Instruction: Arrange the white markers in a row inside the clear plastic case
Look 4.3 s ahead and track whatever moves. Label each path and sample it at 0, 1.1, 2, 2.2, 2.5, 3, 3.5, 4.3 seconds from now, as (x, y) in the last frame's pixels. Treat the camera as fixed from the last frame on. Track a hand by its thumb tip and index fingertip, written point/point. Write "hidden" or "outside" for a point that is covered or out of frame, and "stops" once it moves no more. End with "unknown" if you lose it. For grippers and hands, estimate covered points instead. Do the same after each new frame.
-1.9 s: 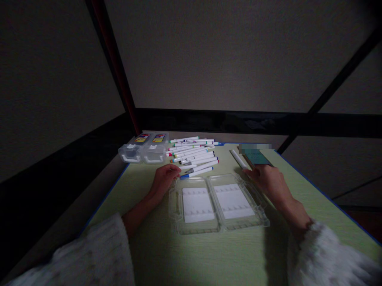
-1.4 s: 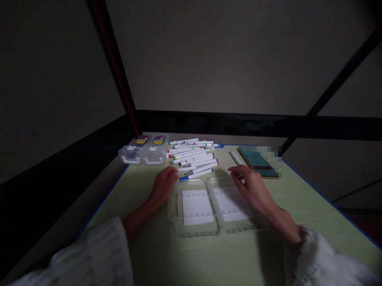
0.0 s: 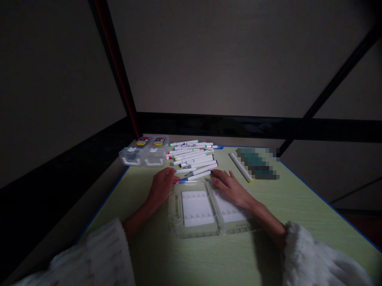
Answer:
white marker with blue cap: (196, 177) (198, 172) (198, 175) (198, 177) (195, 189) (189, 200) (189, 204) (186, 207)
left hand: (175, 169)/(178, 173) (175, 167)/(176, 170) (179, 172)/(177, 164) (179, 173)/(178, 164) (180, 174)/(180, 166) (178, 175)/(183, 173) (184, 178)/(186, 176) (183, 181)/(183, 180)
right hand: (213, 180)/(210, 172) (220, 173)/(215, 168) (217, 181)/(213, 178) (216, 186)/(211, 183) (206, 210)/(201, 202) (197, 228)/(193, 220) (192, 233)/(189, 222) (187, 236)/(184, 225)

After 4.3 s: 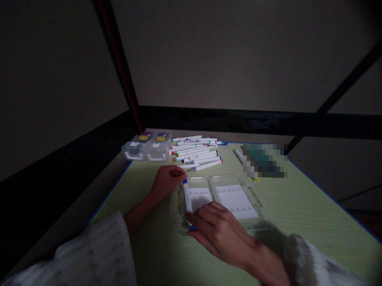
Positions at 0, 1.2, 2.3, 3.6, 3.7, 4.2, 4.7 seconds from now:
white marker with blue cap: (189, 203) (187, 208) stops
left hand: (186, 177)/(186, 175) (184, 179)/(186, 181) (185, 182)/(183, 179) (184, 184)/(183, 183) (184, 184)/(183, 183) (184, 184)/(184, 183) (178, 171)/(177, 169)
right hand: (189, 233)/(186, 221) (186, 237)/(182, 226) (189, 246)/(182, 226) stops

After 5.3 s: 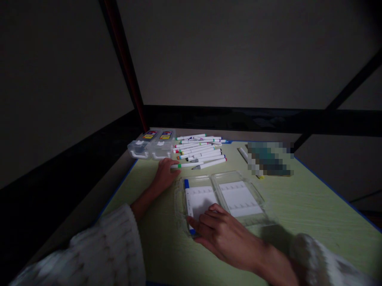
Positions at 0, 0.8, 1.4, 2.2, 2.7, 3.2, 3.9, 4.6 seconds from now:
white marker with red end and gray band: (209, 164) (209, 164) (209, 164) (209, 164) (209, 164) (211, 165) (203, 166) (202, 161)
white marker with green band: (192, 164) (192, 166) (191, 166) (192, 166) (199, 163) (204, 161) stops
left hand: (178, 171)/(180, 165) (175, 171)/(177, 169) (174, 171)/(175, 170) (175, 171)/(176, 171) (183, 167)/(184, 166) (202, 171)/(201, 168) (194, 167)/(194, 166) (190, 159)/(187, 160)

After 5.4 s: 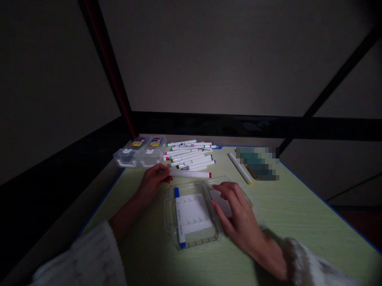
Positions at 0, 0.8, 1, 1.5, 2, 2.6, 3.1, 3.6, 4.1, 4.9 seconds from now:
white marker with red end and gray band: (189, 174) (192, 191) (192, 193) (190, 193) (190, 194) (191, 192) (193, 201) (192, 208) (187, 212) (186, 213)
left hand: (172, 172)/(168, 173) (180, 181)/(177, 181) (179, 181)/(177, 180) (181, 180)/(182, 178) (185, 182)/(181, 183) (186, 181)/(178, 177) (187, 182)/(193, 177) (190, 183)/(193, 185) (186, 188)/(188, 192) (185, 189)/(186, 196)
right hand: (216, 203)/(212, 190) (213, 209)/(200, 198) (211, 213)/(199, 201) (204, 224)/(192, 205) (200, 227)/(190, 213) (199, 227)/(191, 214) (197, 229)/(191, 224) (194, 240)/(189, 231) (187, 249)/(186, 240) (188, 250)/(181, 237)

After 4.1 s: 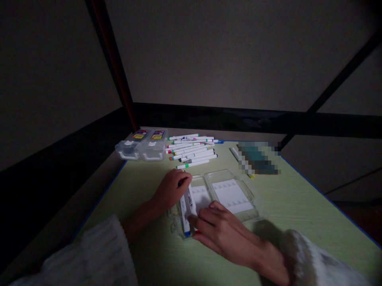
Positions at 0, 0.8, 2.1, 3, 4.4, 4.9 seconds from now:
white marker with red end and gray band: (192, 203) (191, 203) (189, 205) (189, 205) (196, 191) (215, 172)
left hand: (191, 179)/(193, 184) (190, 181)/(191, 187) (190, 184)/(189, 180) (189, 180)/(187, 186) (184, 170)/(189, 167) (184, 171)/(189, 167)
right hand: (193, 237)/(191, 228) (194, 238)/(186, 225) (195, 240)/(184, 221) (195, 238)/(185, 227) (206, 214)/(197, 209) (225, 191)/(214, 185)

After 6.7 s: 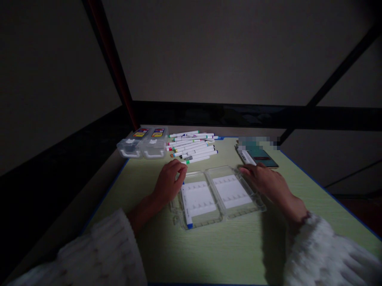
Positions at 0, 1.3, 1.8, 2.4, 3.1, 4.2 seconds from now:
left hand: (185, 169)/(188, 174) (186, 170)/(187, 175) (181, 166)/(183, 168) (179, 165)/(181, 163) (178, 165)/(180, 167) (180, 160)/(178, 160)
right hand: (242, 169)/(245, 170) (244, 165)/(247, 169) (222, 183)/(226, 192) (220, 187)/(223, 194) (219, 189)/(222, 196) (221, 186)/(222, 192)

